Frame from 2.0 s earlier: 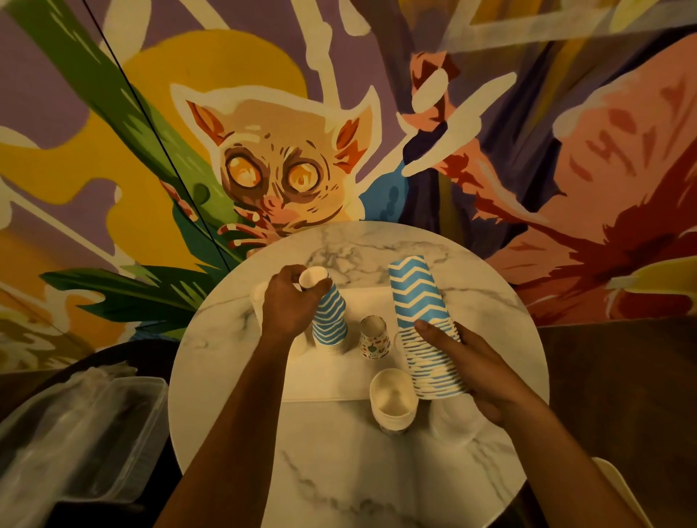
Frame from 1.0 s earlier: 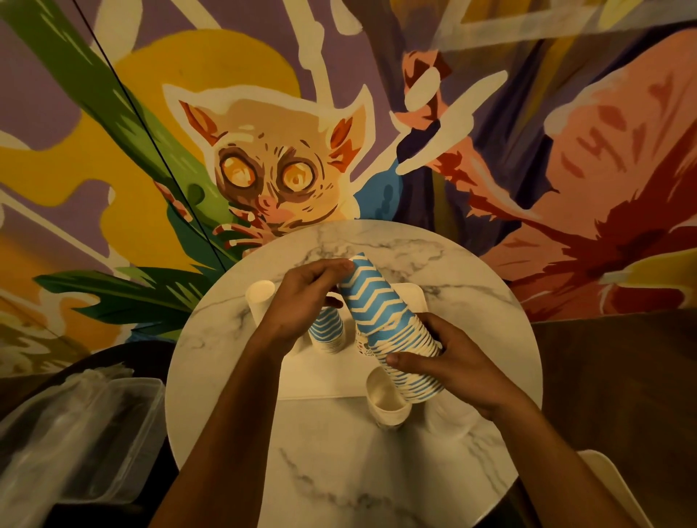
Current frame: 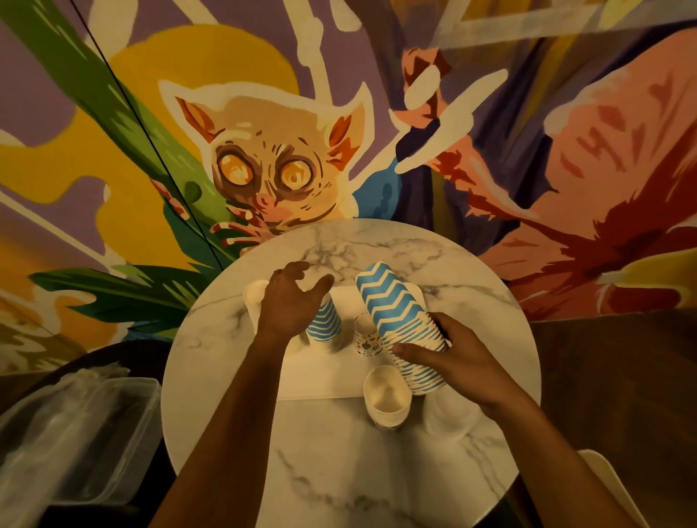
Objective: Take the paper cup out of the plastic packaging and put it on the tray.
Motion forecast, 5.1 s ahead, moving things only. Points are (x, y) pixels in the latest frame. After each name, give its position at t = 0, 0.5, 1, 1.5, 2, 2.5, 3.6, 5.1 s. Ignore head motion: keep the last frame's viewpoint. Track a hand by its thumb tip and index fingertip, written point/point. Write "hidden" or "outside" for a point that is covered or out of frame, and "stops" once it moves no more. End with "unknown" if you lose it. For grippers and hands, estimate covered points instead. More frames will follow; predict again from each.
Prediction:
stack of blue chevron paper cups: (402, 328) (397, 334) (406, 329) (397, 330) (389, 332) (392, 335) (390, 320) (398, 320)
blue chevron paper cup: hidden hidden (306, 260) (318, 300) (320, 318) (320, 318) hidden hidden
blue chevron paper cup: hidden hidden hidden hidden hidden (338, 274) (326, 324) hidden
blue chevron paper cup: hidden hidden hidden hidden hidden hidden (376, 286) (320, 298)
left hand: (329, 274)/(307, 263) (352, 279)/(360, 283) (294, 237)/(275, 238) (326, 276)/(298, 268) (340, 271)/(348, 280) (315, 248)/(316, 255) (365, 273)/(363, 265) (328, 290)/(294, 271)
right hand: (396, 348)/(405, 322) (391, 357)/(394, 328) (399, 351)/(409, 322) (392, 350)/(398, 325) (386, 354)/(390, 323) (386, 350)/(394, 325) (387, 333)/(388, 316) (392, 348)/(400, 315)

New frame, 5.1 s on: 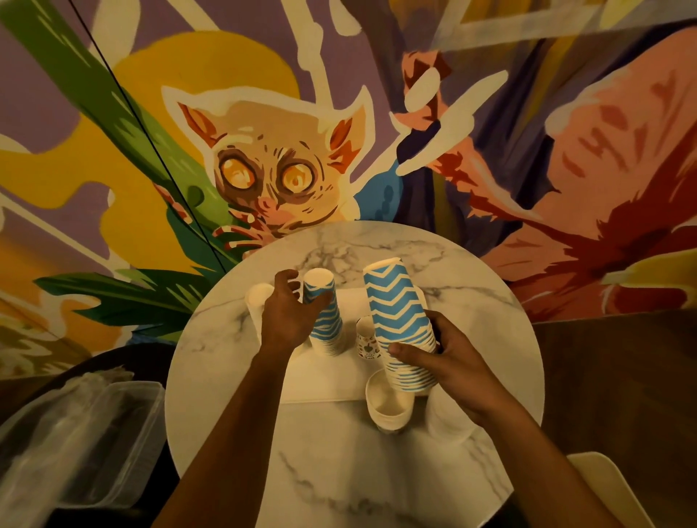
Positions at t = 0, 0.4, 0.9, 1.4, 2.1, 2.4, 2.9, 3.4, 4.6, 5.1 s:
stack of blue chevron paper cups: (400, 323) (393, 318) (386, 322) (401, 323) (389, 327) (381, 331) (395, 322) (392, 323) (388, 334) (391, 331)
blue chevron paper cup: (321, 302) (326, 319) (326, 319) hidden hidden hidden hidden hidden hidden hidden
blue chevron paper cup: hidden hidden (355, 277) (309, 273) (322, 317) (322, 317) (322, 317) hidden hidden hidden
blue chevron paper cup: hidden hidden hidden hidden hidden (366, 309) (298, 263) (320, 313) (320, 313) hidden
blue chevron paper cup: hidden hidden hidden hidden hidden hidden hidden hidden (295, 260) (317, 308)
left hand: (330, 293)/(295, 275) (347, 268)/(353, 265) (348, 271)/(343, 259) (314, 270)/(289, 255) (341, 272)/(326, 266) (358, 297)/(358, 284) (298, 251)/(278, 241) (327, 282)/(295, 267) (297, 243)/(278, 237) (332, 280)/(298, 255)
right hand: (393, 351)/(401, 318) (387, 345)/(394, 308) (378, 349)/(387, 311) (394, 346)/(403, 315) (386, 353)/(392, 313) (378, 356)/(386, 314) (385, 343)/(402, 304) (384, 345)/(400, 304) (379, 363)/(397, 311) (385, 357)/(400, 311)

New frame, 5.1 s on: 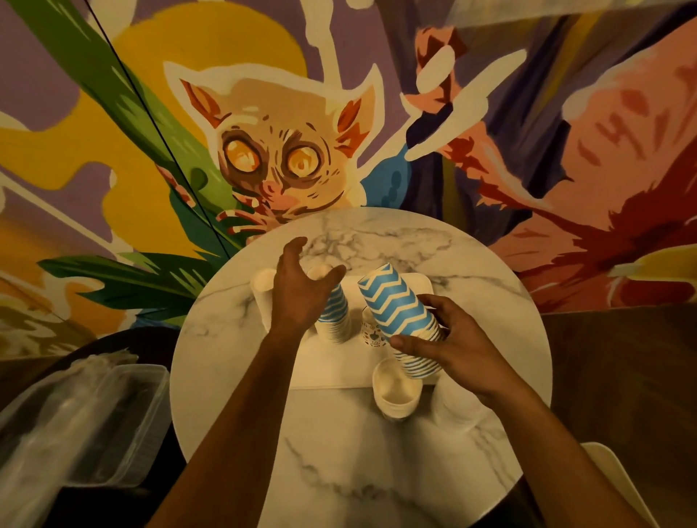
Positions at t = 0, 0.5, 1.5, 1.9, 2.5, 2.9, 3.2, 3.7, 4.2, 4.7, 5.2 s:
stack of blue chevron paper cups: (401, 319) (389, 329) (409, 317) (404, 318) (387, 329) (402, 324) (408, 314) (411, 313) (395, 316) (414, 297) (411, 299)
blue chevron paper cup: hidden (378, 311) (319, 270) (326, 295) (326, 295) (326, 295) hidden hidden hidden hidden hidden
blue chevron paper cup: hidden hidden hidden hidden (374, 317) (307, 246) (315, 261) (335, 294) (335, 294) (335, 294) hidden
blue chevron paper cup: hidden hidden hidden hidden hidden hidden hidden hidden (376, 292) (301, 233) (327, 287)
left hand: (340, 266)/(305, 240) (380, 303)/(369, 281) (336, 263)/(304, 248) (328, 249)/(304, 243) (377, 299)/(368, 282) (309, 229)/(289, 222) (330, 251)/(299, 236) (343, 248)/(316, 241) (381, 289)/(383, 282) (311, 229)/(289, 217) (341, 272)/(304, 255)
right hand: (395, 346)/(410, 299) (385, 359)/(395, 303) (403, 343)/(417, 295) (401, 346)/(411, 299) (384, 363)/(395, 306) (399, 352)/(407, 304) (406, 336)/(412, 301) (424, 324)/(415, 309) (400, 335)/(395, 309) (417, 320)/(418, 301) (419, 322)/(423, 299)

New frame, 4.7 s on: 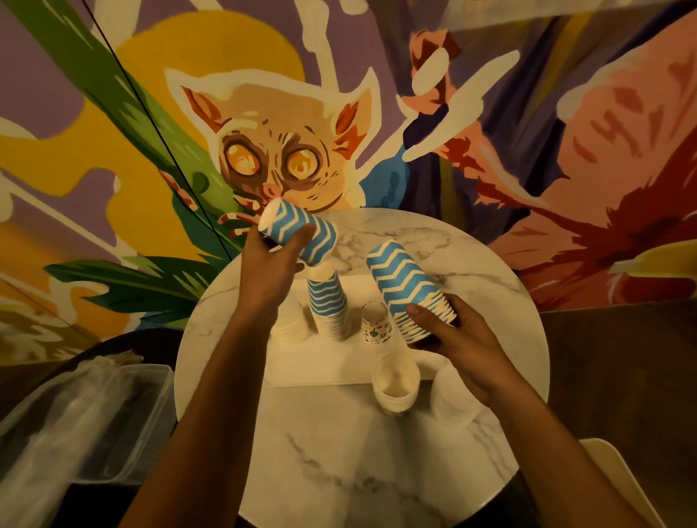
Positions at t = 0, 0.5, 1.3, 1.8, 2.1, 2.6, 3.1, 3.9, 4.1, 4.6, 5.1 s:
stack of blue chevron paper cups: (409, 292) (407, 294) (390, 303) (413, 294) (407, 292) (389, 302) (389, 315) (415, 307) (410, 307) (384, 326) (396, 324)
blue chevron paper cup: (300, 232) (326, 284) (319, 271) hidden hidden hidden hidden hidden hidden hidden hidden
blue chevron paper cup: hidden hidden (369, 290) (312, 254) (321, 278) (321, 278) (321, 278) hidden hidden hidden hidden
blue chevron paper cup: hidden hidden hidden hidden hidden (375, 293) (354, 287) (323, 278) (322, 282) (322, 282) hidden
blue chevron paper cup: hidden hidden hidden hidden hidden hidden hidden hidden hidden (365, 316) (329, 285)
left hand: (309, 228)/(288, 217) (340, 270)/(303, 255) (358, 273)/(360, 269) (319, 243)/(295, 232) (334, 255)/(299, 241) (361, 284)/(359, 267) (371, 305)/(364, 288) (339, 280)/(300, 256) (328, 285)/(293, 267) (379, 339)/(373, 325) (344, 304)/(338, 290)
right hand: (412, 314)/(414, 297) (415, 315)/(419, 294) (402, 333)/(405, 298) (419, 316)/(427, 288) (419, 316)/(425, 287) (413, 315)/(409, 290) (406, 329)/(400, 305) (435, 332)/(432, 308) (431, 331)/(427, 310) (406, 344)/(398, 320) (414, 341)/(408, 319)

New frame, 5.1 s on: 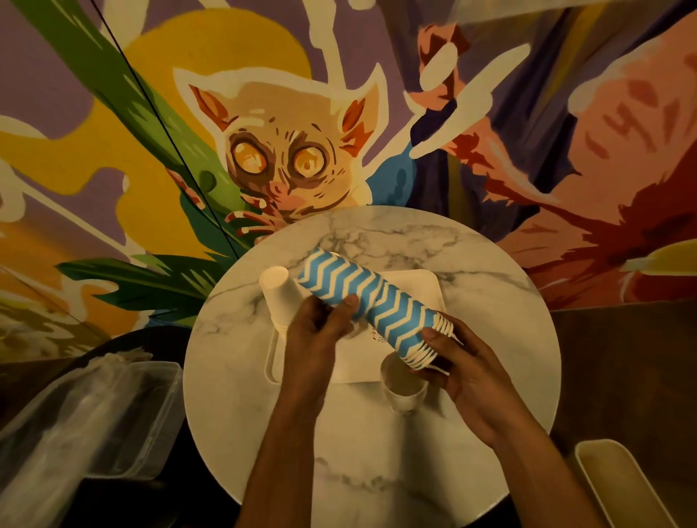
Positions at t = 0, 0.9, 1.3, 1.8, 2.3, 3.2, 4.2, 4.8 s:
stack of blue chevron paper cups: (405, 322) (415, 320) (411, 318) (394, 338) (409, 325) (414, 321) (421, 321) (419, 318)
blue chevron paper cup: hidden hidden hidden (379, 329) (325, 273) (333, 273) hidden hidden
blue chevron paper cup: hidden hidden hidden hidden hidden hidden (311, 243) (332, 273)
left hand: (353, 302)/(346, 287) (346, 294)/(317, 277) (339, 292)/(310, 276) (403, 361)/(402, 352) (343, 291)/(340, 295) (351, 295)/(341, 281) (325, 247)/(297, 237) (340, 274)/(300, 252)
right hand: (424, 339)/(418, 317) (439, 342)/(430, 319) (437, 338)/(428, 318) (423, 346)/(410, 328) (432, 337)/(421, 322) (453, 335)/(437, 312) (461, 329)/(445, 309) (449, 336)/(446, 305)

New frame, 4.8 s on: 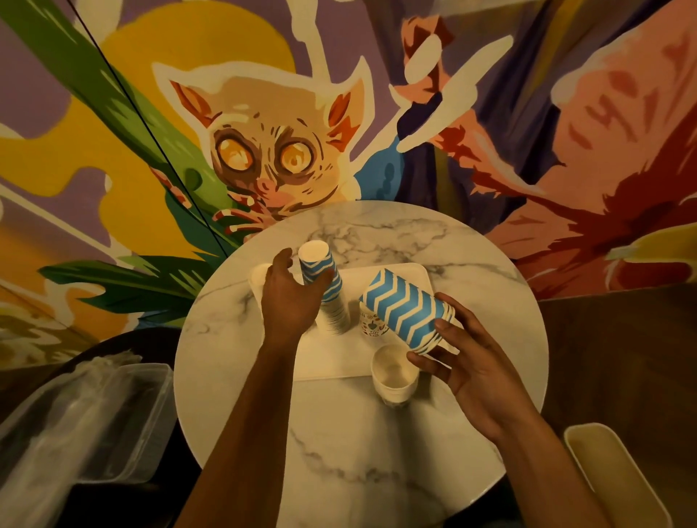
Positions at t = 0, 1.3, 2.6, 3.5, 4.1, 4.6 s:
stack of blue chevron paper cups: (407, 310) (405, 309) (396, 313) (325, 217) (314, 255) (312, 267)
left hand: (329, 269)/(288, 248) (313, 235)/(283, 219) (324, 270)/(314, 262) (329, 296)/(282, 270) (334, 346)/(298, 325) (355, 392)/(338, 361)
right hand: (437, 327)/(434, 297) (437, 325)/(432, 295) (413, 343)/(411, 315) (311, 248)/(338, 207) (304, 282)/(325, 239) (340, 354)/(347, 296)

